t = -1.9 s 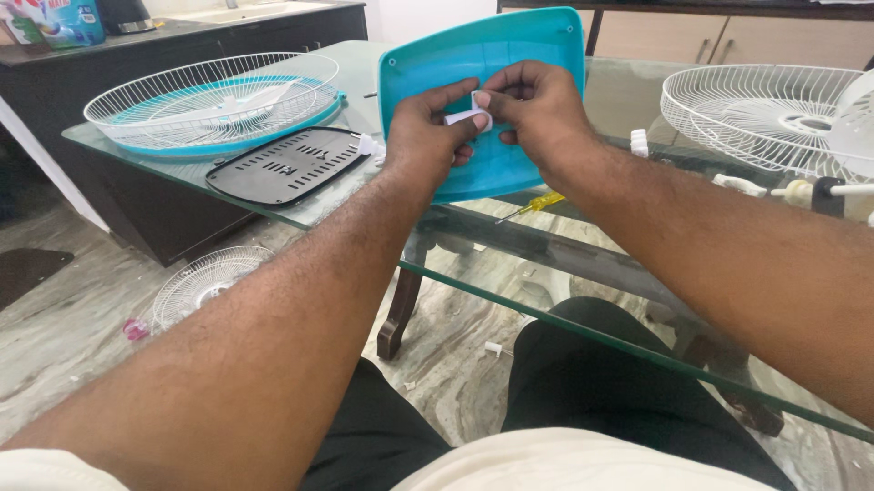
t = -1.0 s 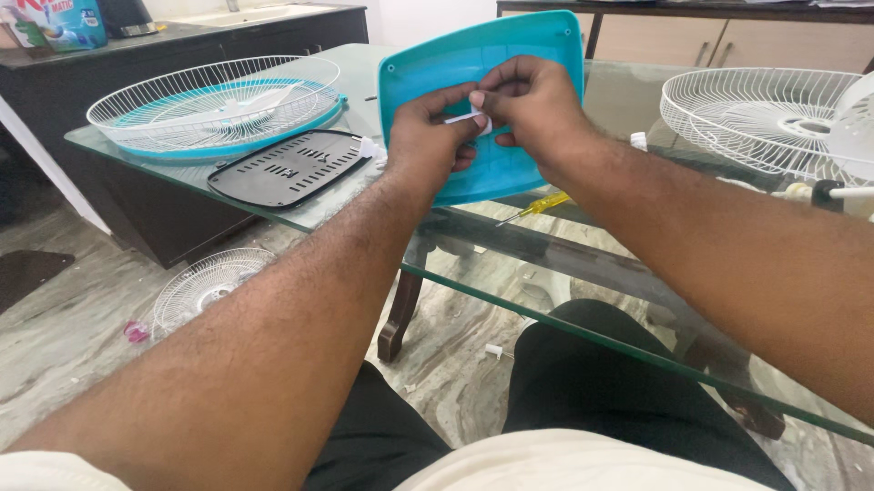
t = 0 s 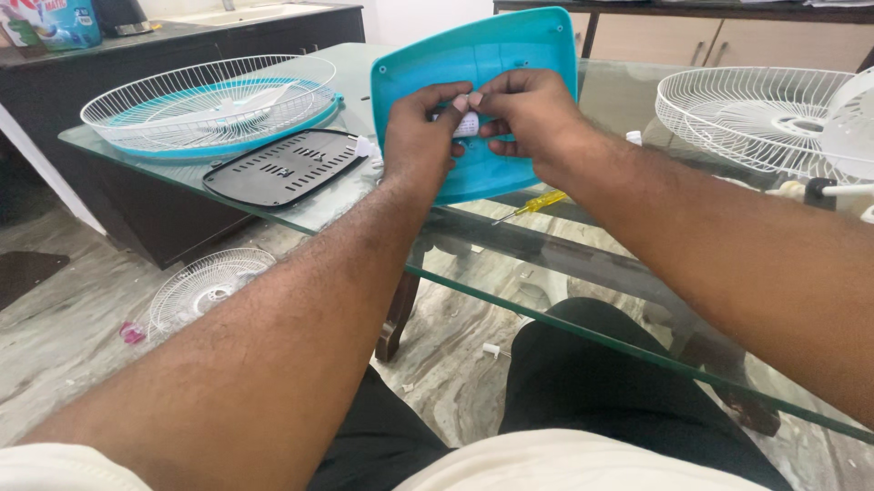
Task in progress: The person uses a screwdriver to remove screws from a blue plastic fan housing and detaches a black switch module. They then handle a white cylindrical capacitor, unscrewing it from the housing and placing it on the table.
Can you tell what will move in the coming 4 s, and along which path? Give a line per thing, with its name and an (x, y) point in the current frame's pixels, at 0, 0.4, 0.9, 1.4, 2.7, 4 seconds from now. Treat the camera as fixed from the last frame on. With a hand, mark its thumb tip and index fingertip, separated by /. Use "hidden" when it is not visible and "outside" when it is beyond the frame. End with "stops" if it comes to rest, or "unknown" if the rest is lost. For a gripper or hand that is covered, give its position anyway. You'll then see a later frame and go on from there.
yellow-handled screwdriver: (533, 206) (533, 206) (532, 205) (529, 168) (514, 124) (526, 109)
white cylindrical capacitor: (466, 124) (467, 122) (465, 125) (470, 125) (470, 122) (487, 122)
right hand: (472, 99)/(477, 103) (485, 109)/(486, 111) (541, 212)/(537, 195) (536, 169)/(536, 166) (517, 125)/(522, 121) (519, 110)/(538, 103)

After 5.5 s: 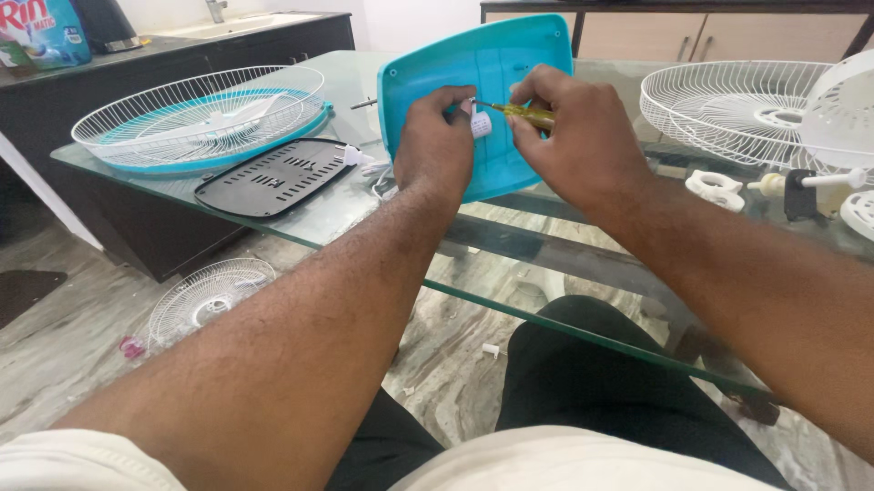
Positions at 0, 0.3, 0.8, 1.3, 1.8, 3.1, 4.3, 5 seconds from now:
left hand: (466, 104)/(470, 92) (467, 108)/(472, 92) (465, 107)/(471, 91) (469, 112)/(473, 92) (491, 121)/(474, 96) (486, 122)/(475, 91) (490, 127)/(479, 94) (493, 126)/(481, 96)
right hand: (509, 124)/(520, 101) (509, 107)/(528, 107) (505, 115)/(528, 116) (516, 121)/(527, 109) (520, 109)/(524, 116) (500, 130)/(512, 107) (512, 121)/(516, 111) (512, 126)/(523, 120)

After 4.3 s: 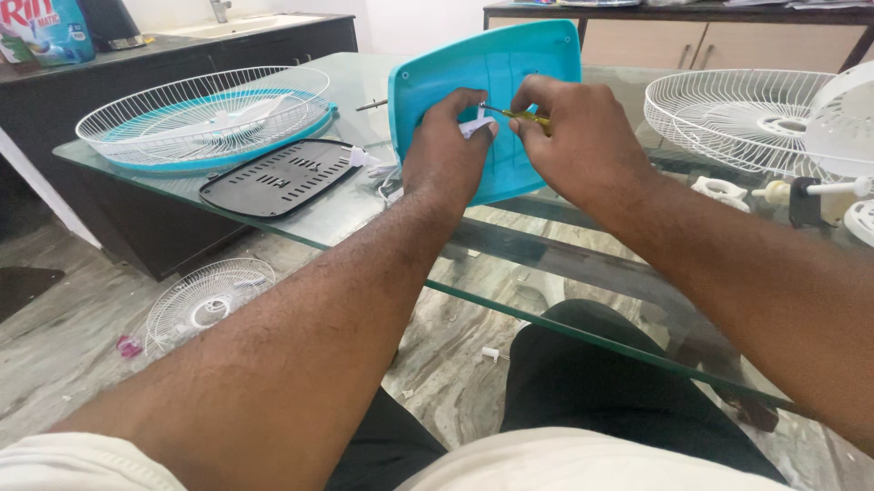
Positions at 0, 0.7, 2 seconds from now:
right hand: (516, 123)/(520, 112) (515, 128)/(527, 122) (519, 114)/(502, 136)

